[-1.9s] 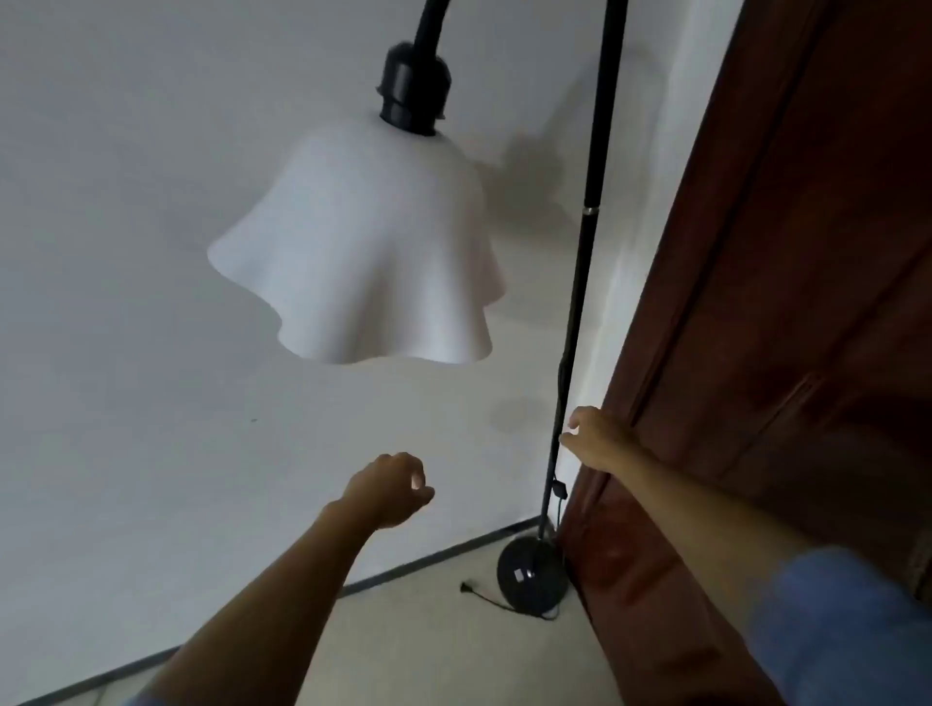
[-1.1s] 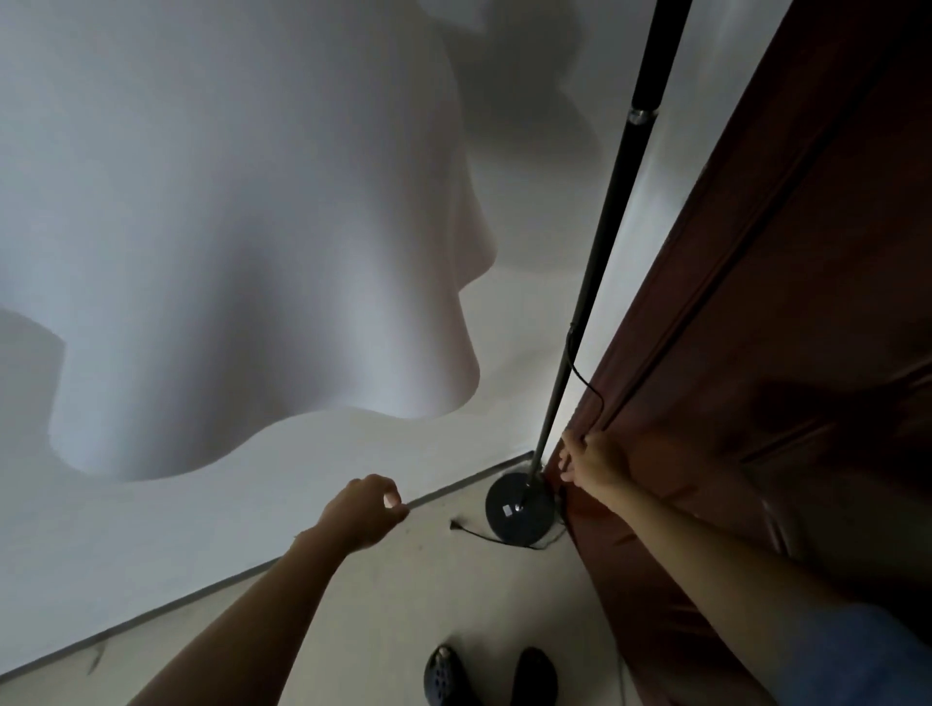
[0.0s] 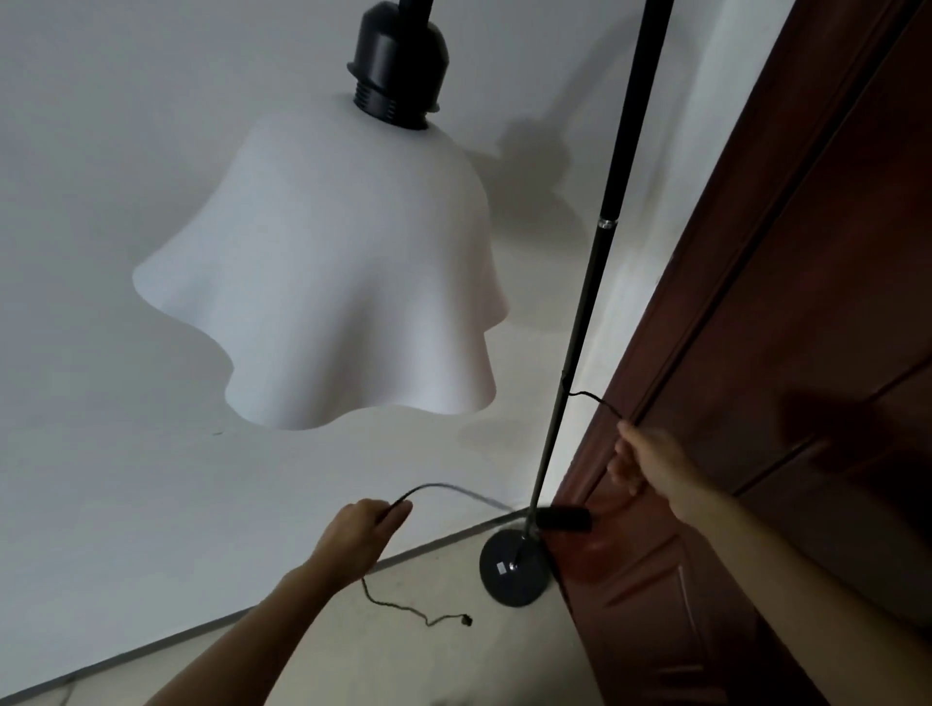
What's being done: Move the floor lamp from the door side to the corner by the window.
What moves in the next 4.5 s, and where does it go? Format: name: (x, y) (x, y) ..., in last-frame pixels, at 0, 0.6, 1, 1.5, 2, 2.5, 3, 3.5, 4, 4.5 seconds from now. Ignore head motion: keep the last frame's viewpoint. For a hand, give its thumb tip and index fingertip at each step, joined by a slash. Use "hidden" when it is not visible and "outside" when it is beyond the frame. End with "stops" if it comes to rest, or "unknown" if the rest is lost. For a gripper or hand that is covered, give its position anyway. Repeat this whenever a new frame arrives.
black floor lamp with white shade: (591, 284) (591, 284) (591, 284) (591, 284) (590, 284) (484, 305) outside hidden hidden hidden
black power cord with switch: (488, 501) (461, 480) (496, 414) (500, 494) (468, 498) (484, 598) outside outside outside hidden
left hand: (407, 501)/(375, 536) (408, 482)/(404, 510) (356, 465)/(351, 518) (365, 487)/(352, 510) (406, 508)/(375, 527) (369, 575)/(342, 618) outside unknown
right hand: (620, 425)/(620, 456) (456, 497)/(446, 461) (567, 407)/(564, 433) (592, 557)/(586, 558) (563, 332)/(553, 360) (451, 332)/(502, 369) outside/(62, 561) unknown

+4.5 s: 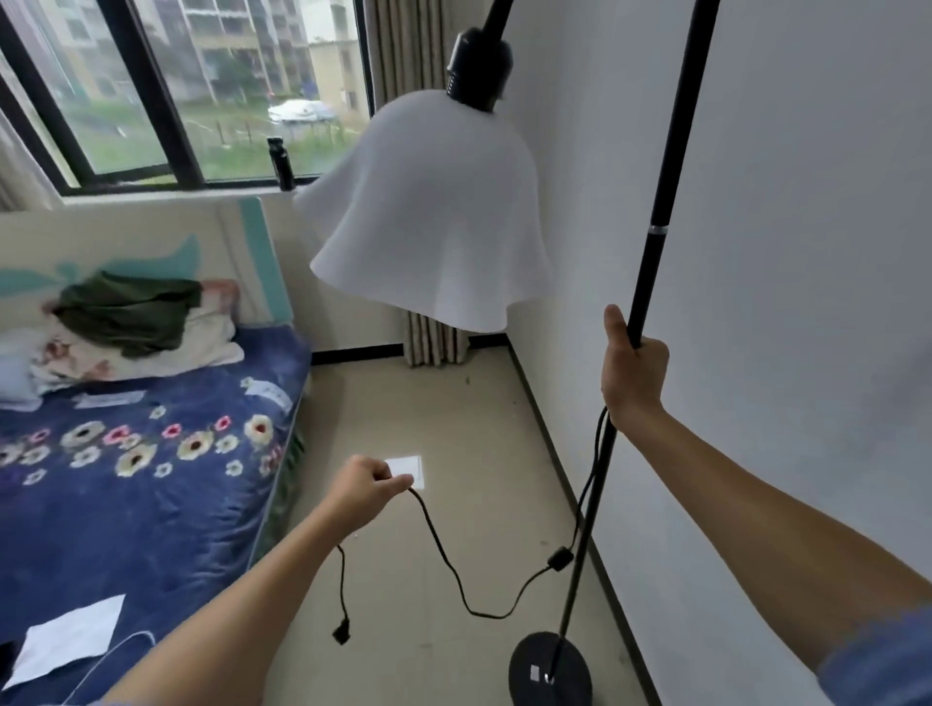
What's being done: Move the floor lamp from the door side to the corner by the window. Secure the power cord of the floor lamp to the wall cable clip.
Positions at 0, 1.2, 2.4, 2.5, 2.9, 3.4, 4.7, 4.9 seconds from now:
black floor lamp with white shade: (644, 288) (519, 158) (494, 169) (496, 172) (496, 175) (475, 275) stops
black power cord with switch: (492, 616) (451, 267) (449, 221) (448, 220) (451, 230) (458, 248) (513, 328) (527, 313)
left hand: (410, 481)/(382, 497) (422, 239)/(409, 236) (434, 210)/(427, 206) (436, 211)/(427, 206) (437, 219)/(429, 217) (444, 243)/(442, 242) (490, 358)/(490, 360) (497, 356)/(495, 358)
right hand: (605, 306)/(628, 369) (492, 152)/(502, 168) (473, 150)/(478, 158) (474, 152)/(479, 159) (472, 160)/(475, 168) (501, 226)/(505, 231) (510, 367)/(511, 371) (513, 360)/(516, 362)

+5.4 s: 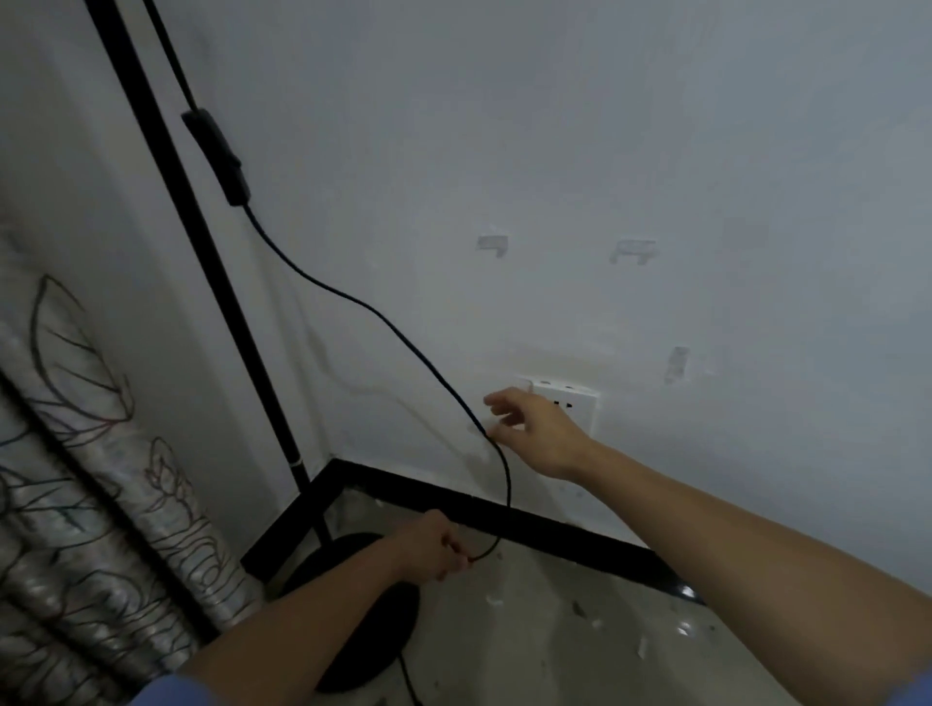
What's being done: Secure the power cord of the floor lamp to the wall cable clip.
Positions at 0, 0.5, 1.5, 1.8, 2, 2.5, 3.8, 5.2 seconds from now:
black power cord with switch: (415, 351) (469, 307) (474, 251) (469, 252) (470, 242) (481, 241) (515, 248) (598, 253)
left hand: (467, 556)/(463, 563) (443, 427)/(441, 423) (453, 267)/(452, 267) (447, 258)/(448, 258) (441, 244)/(442, 242) (435, 238)/(439, 229) (598, 286)/(585, 285) (575, 272)/(567, 268)
right hand: (488, 426)/(485, 401) (510, 380)/(499, 394) (492, 226)/(502, 226) (489, 227)/(504, 229) (496, 233)/(505, 238) (515, 262)/(517, 264) (646, 284)/(655, 314) (686, 317)/(685, 335)

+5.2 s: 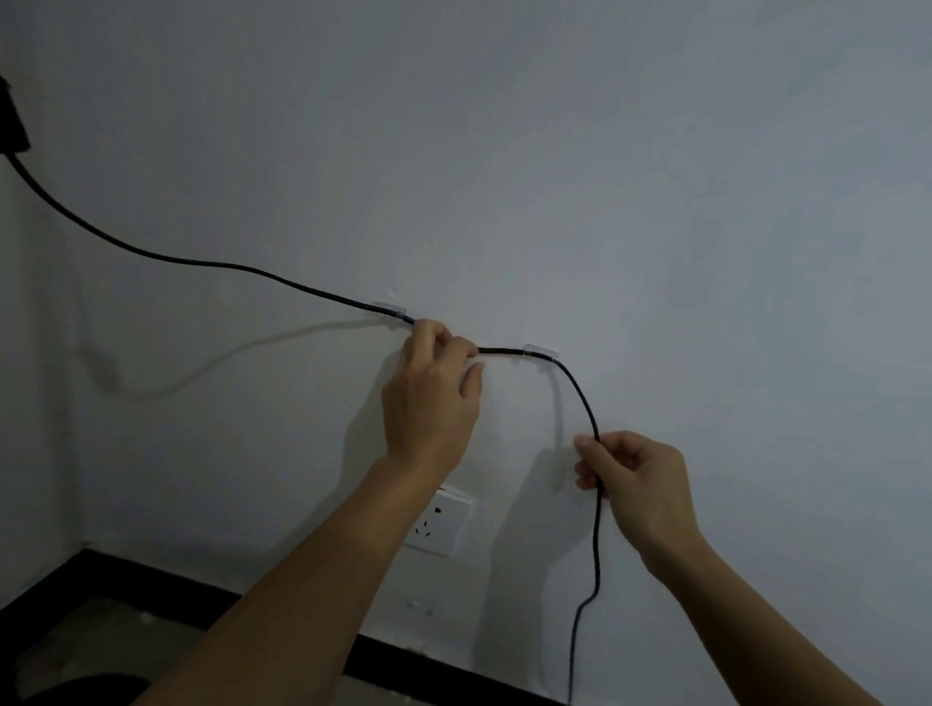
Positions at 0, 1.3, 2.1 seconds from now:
left hand: (476, 366)/(468, 360) (570, 618)/(563, 675) (555, 616)/(549, 669)
right hand: (579, 437)/(575, 456) (554, 453)/(567, 452) (561, 494)/(573, 507)

